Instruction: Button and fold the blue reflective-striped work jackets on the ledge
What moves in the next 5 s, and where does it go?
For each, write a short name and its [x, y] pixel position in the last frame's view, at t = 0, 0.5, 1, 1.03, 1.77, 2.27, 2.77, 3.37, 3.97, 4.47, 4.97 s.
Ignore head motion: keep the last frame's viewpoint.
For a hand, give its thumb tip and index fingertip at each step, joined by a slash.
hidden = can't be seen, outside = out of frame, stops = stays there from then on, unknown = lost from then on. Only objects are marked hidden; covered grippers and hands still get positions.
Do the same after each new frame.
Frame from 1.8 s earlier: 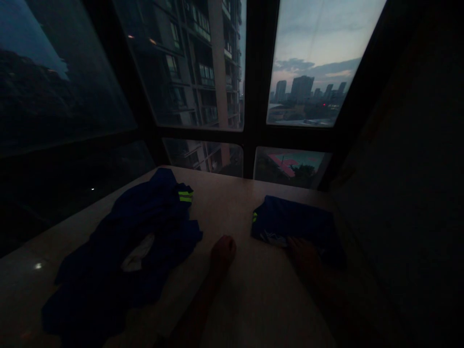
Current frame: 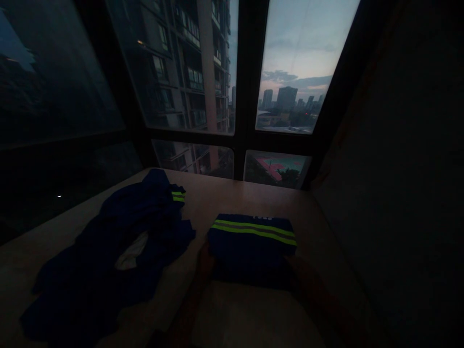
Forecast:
blue work jacket with reflective stripes: [252, 249] [261, 269] [265, 262] [265, 262] [273, 261] [275, 223] [247, 257] [232, 262] [239, 252] [237, 250] [246, 252]
left hand: [218, 249]/[220, 238] [223, 268]/[226, 254] [223, 273]/[223, 257] [224, 273]/[222, 256] [238, 257]/[236, 242] unknown
right hand: [290, 274]/[281, 259] [282, 296]/[267, 279] [299, 191]/[295, 186] [298, 194]/[294, 189] [298, 258]/[298, 254] [283, 270]/[275, 254] unknown

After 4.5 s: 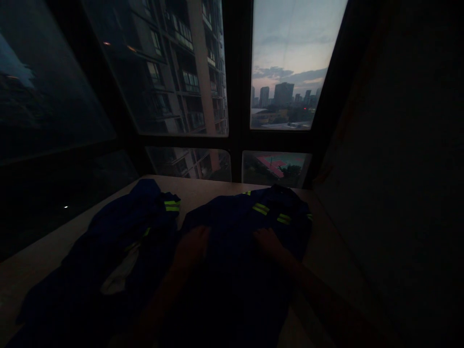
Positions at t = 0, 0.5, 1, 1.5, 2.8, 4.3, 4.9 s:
blue work jacket with reflective stripes: [236, 261] [246, 263] [241, 265] [240, 255] [242, 251] [248, 266] [252, 267]
left hand: [201, 240]/[206, 229] [207, 252]/[214, 243] [198, 246]/[205, 235] [245, 290]/[256, 275] [300, 228]/[299, 228] [258, 255]/[264, 250] [228, 281]/[231, 272]
right hand: [257, 242]/[254, 240] [290, 263]/[282, 260] [286, 262]/[280, 256] [279, 228]/[279, 227] [304, 230]/[300, 228] stops

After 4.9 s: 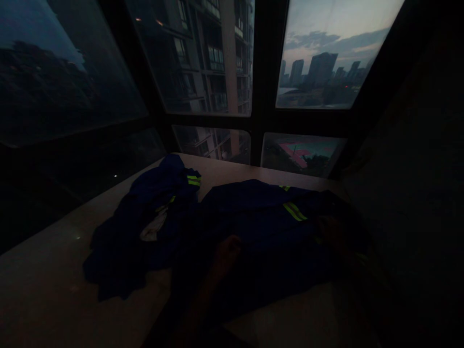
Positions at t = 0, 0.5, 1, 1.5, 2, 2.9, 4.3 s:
left hand: [238, 250]/[241, 244] [196, 267]/[199, 261] [157, 283]/[161, 277] [166, 289]/[169, 287] [167, 284]/[168, 286] [165, 284]/[167, 280] [191, 256]/[193, 253]
right hand: [319, 220]/[316, 220] [319, 220]/[317, 220] [319, 220]/[317, 220] [319, 220]/[317, 221] [319, 220]/[317, 220] [319, 219]/[316, 220] [270, 216]/[266, 215]

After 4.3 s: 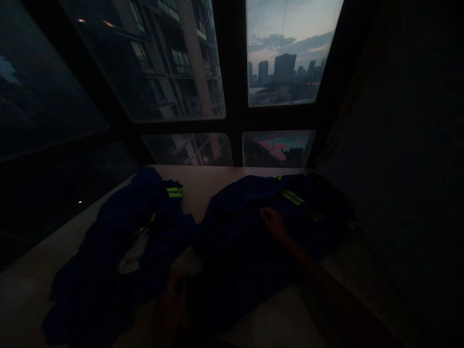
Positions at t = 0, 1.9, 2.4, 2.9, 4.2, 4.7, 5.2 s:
blue work jacket with reflective stripes: [261, 237] [266, 227] [210, 215] [129, 208] [179, 227] [183, 230] [183, 230]
left hand: [184, 277]/[185, 273] [290, 270]/[277, 234] [177, 208]/[170, 198] [137, 213]/[132, 201] [210, 269]/[209, 256] [231, 276]/[228, 263] [221, 259]/[212, 250]
right hand: [260, 215]/[256, 215] [281, 247]/[273, 233] [319, 277]/[312, 262] [316, 280]/[309, 265] [307, 272]/[304, 255] [306, 276]/[304, 258] [307, 278]/[305, 261]

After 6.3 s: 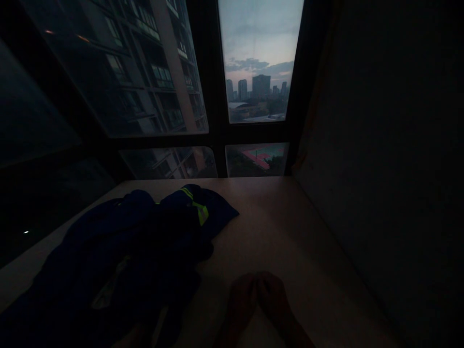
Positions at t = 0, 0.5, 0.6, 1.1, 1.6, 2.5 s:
left hand: [254, 284]/[259, 281] [254, 283]/[259, 282] [254, 284]/[259, 282] [255, 284]/[259, 281] [255, 284]/[260, 284] [218, 250]/[206, 234]

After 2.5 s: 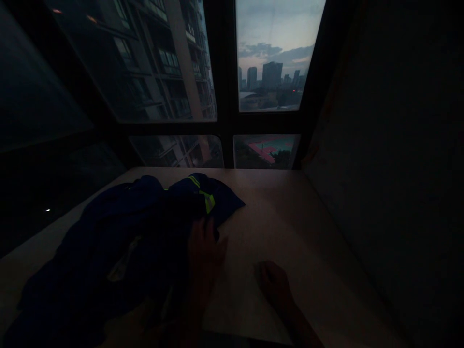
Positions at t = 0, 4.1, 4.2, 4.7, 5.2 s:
blue work jacket with reflective stripes: [178, 232] [243, 217] [243, 218] [242, 222] [260, 242]
left hand: [224, 237]/[212, 221] [208, 234]/[208, 230] [209, 237]/[206, 233] [199, 251]/[199, 237] [197, 259]/[196, 249]
right hand: [261, 267]/[259, 275] [288, 244]/[286, 241] [299, 241]/[291, 246] [297, 238]/[291, 237] [344, 241]/[341, 244]

